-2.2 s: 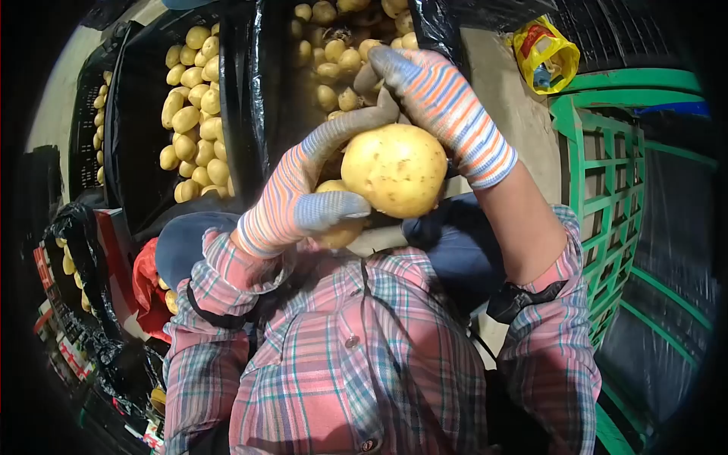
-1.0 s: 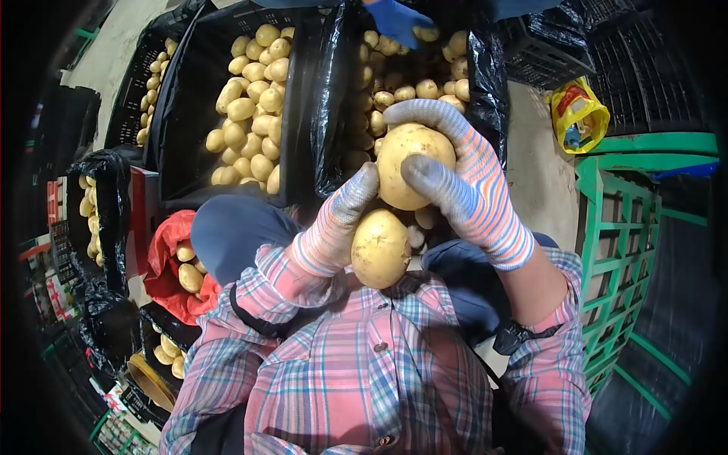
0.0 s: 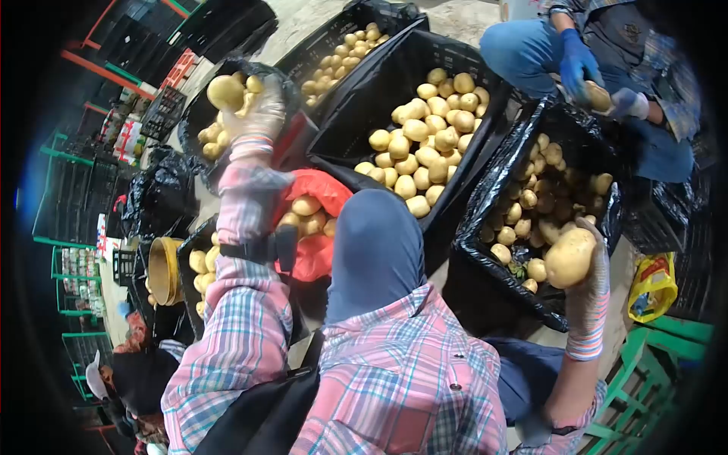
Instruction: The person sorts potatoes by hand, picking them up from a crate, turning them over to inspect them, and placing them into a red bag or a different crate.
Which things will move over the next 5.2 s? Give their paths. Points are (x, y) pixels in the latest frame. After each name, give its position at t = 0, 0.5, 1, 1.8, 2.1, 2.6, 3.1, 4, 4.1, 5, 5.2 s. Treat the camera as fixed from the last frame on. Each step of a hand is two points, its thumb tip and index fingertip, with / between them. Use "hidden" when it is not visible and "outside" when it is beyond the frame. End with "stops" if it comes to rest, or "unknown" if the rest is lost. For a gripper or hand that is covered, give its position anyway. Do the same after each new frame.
left hand: (239, 92)/(262, 80) (561, 200)/(582, 229) (554, 222)/(564, 245) (571, 220)/(585, 254) (563, 210)/(583, 233) (554, 224)/(576, 226) (571, 210)/(579, 235) (559, 193)/(582, 236) (558, 192)/(588, 238) (554, 206)/(570, 235) (552, 204)/(578, 239)
right hand: (599, 247)/(581, 223) (623, 221)/(594, 204) (538, 242)/(549, 205) (600, 237)/(589, 227) (588, 272)/(593, 253) (573, 280)/(578, 266) (583, 274)/(585, 259) (599, 267)/(600, 265) (604, 258)/(604, 248) (580, 256)/(581, 231) (604, 257)/(584, 232)

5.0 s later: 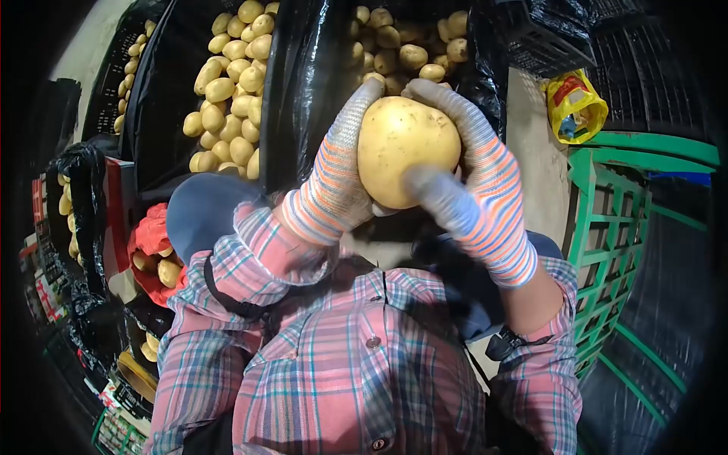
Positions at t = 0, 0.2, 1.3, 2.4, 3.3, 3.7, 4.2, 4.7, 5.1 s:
large yellow potato: (408, 151) (408, 162) (406, 168) hidden hidden hidden hidden hidden hidden
red bag of potatoes: (156, 254) (156, 254) (156, 254) (156, 254) (159, 282) (135, 290) (151, 259) stops
left hand: (359, 80)/(416, 104) (343, 82)/(425, 106) (338, 87)/(429, 108) (96, 271)/(104, 266) (149, 352)/(146, 340) (131, 349)/(127, 334) (127, 345)/(126, 330) (71, 257)/(81, 202) (286, 15)/(317, 6)
right hand: (433, 139)/(422, 92) (482, 126)/(429, 91) (411, 235)/(452, 180) (324, 139)/(313, 125) (158, 210)/(166, 204) (134, 219)/(134, 212) (138, 199)/(146, 171) (419, 87)/(419, 90) (388, 153)/(384, 136)

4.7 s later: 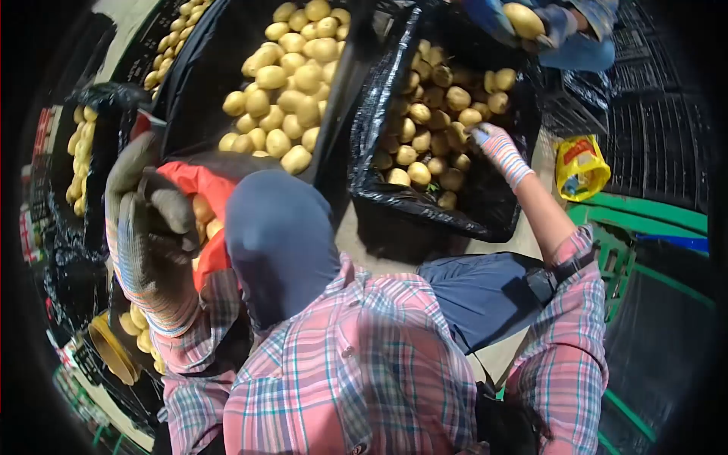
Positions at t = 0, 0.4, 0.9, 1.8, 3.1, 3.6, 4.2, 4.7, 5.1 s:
yellow potato: (419, 173) (420, 169) (504, 132) (567, 183) (530, 179) (575, 178) (575, 189) (563, 201) (566, 188)
left hand: (125, 198)/(150, 136) (451, 60)/(461, 59) (477, 105)/(460, 84) (547, 187)/(531, 141) (492, 116)/(506, 134) (555, 217)/(536, 130) (536, 235)/(550, 151) (520, 220)/(552, 170) (540, 230)/(539, 140)
right hand: (469, 132)/(466, 133) (417, 180)/(416, 164) (497, 165)/(486, 111) (567, 163)/(538, 138) (558, 180)/(501, 154) (577, 178)/(546, 137) (583, 165)/(541, 143) (559, 171)/(534, 148) (570, 167)/(548, 138)

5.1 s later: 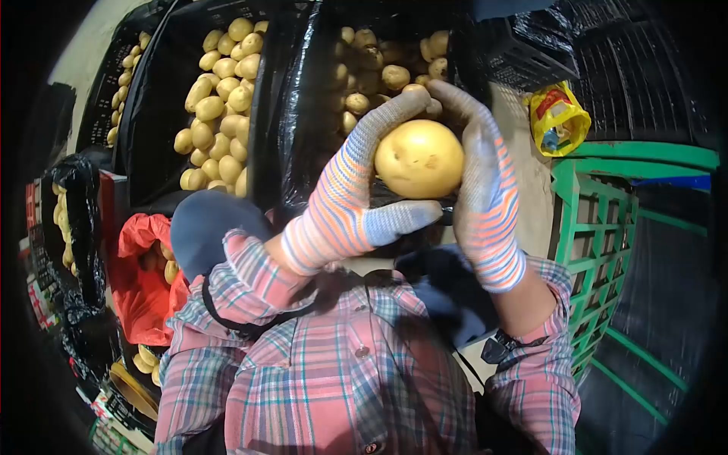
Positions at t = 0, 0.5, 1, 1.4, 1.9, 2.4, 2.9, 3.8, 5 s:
yellow potato: (419, 159) (419, 206) (416, 196) (413, 187) (398, 173) (395, 173) (393, 172) (376, 180) (391, 164)
left hand: (438, 219)/(415, 99) (438, 246)/(442, 164) (427, 250)/(445, 186) (429, 240)/(433, 144) (417, 224)/(411, 122) (411, 219)/(408, 124) (414, 217)/(411, 128) (388, 171)/(409, 141) (323, 119)/(402, 115)
right hand: (471, 121)/(439, 92) (399, 113)/(403, 123) (338, 168)/(374, 134) (480, 129)/(455, 113) (445, 194)/(432, 190) (438, 194)/(419, 179) (433, 195)/(427, 181) (406, 199)/(414, 179) (406, 135)/(403, 114)

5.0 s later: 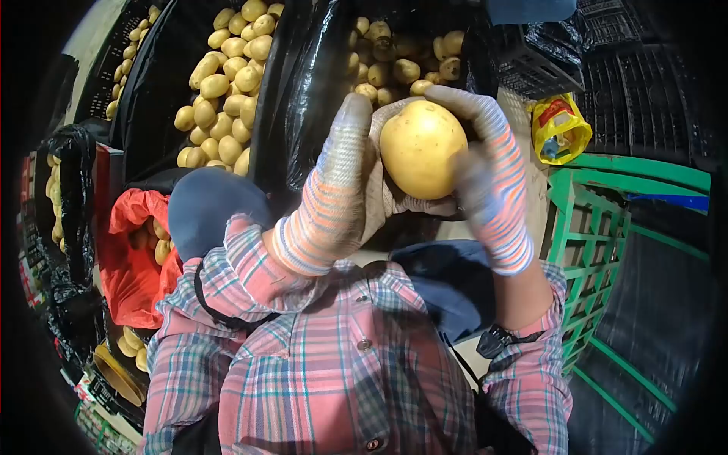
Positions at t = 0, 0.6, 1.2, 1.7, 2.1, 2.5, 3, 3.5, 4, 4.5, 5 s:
yellow potato: (423, 149) (212, 55) hidden hidden hidden hidden hidden hidden hidden hidden hidden
yellow potato: hidden (408, 154) (408, 154) (381, 155) (419, 84) (444, 117) (447, 119) (433, 119) (418, 118) (413, 120) (413, 121)
left hand: (368, 94)/(434, 104) (178, 55)/(221, 32) (137, 19)/outside (270, 13)/(306, 4) (367, 62)/(359, 51) (447, 160)/(437, 74) (451, 169)/(437, 67) (449, 165)/(429, 55) (426, 125)/(431, 68) (390, 89)/(418, 69) (389, 81)/(412, 78)
right hand: (445, 121)/(435, 103) (486, 105)/(467, 87) (431, 90)/(424, 86) (377, 161)/(372, 144) (461, 58)/(403, 58) (483, 136)/(463, 60) (492, 110)/(457, 88) (478, 139)/(449, 88) (450, 153)/(443, 82) (419, 169)/(450, 88) (463, 94)/(446, 96)

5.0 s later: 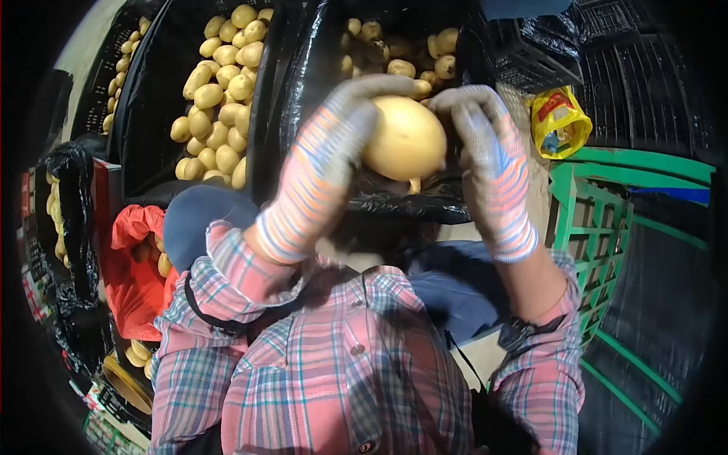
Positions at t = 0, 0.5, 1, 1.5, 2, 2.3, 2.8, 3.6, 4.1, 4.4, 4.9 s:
yellow potato: (402, 138) (315, 118) (339, 153) (383, 227) (387, 200) (390, 219) (387, 212) (390, 199) (388, 199) (382, 218) (387, 220)
speckled yellow potato: hidden hidden (420, 107) (443, 159) (434, 147) (434, 151) (431, 150) (430, 168) (441, 170) (431, 145) (434, 157)
left hand: (374, 98)/(401, 89) (274, 60)/(303, 75) (332, 86)/(351, 73) (438, 200)/(445, 132) (449, 213)/(423, 95) (451, 207)/(422, 95) (445, 207)/(422, 95) (441, 218)/(437, 111) (441, 221)/(438, 114) (442, 210)/(421, 91) (439, 212)/(426, 95)
right hand: (455, 104)/(438, 105) (367, 176)/(349, 158) (448, 97)/(400, 94) (456, 154)/(438, 103) (449, 156)/(440, 98) (492, 110)/(440, 100) (466, 151)/(453, 94) (443, 121)/(435, 112) (469, 122)/(439, 116) (475, 145)/(463, 77) (462, 141)/(445, 96)

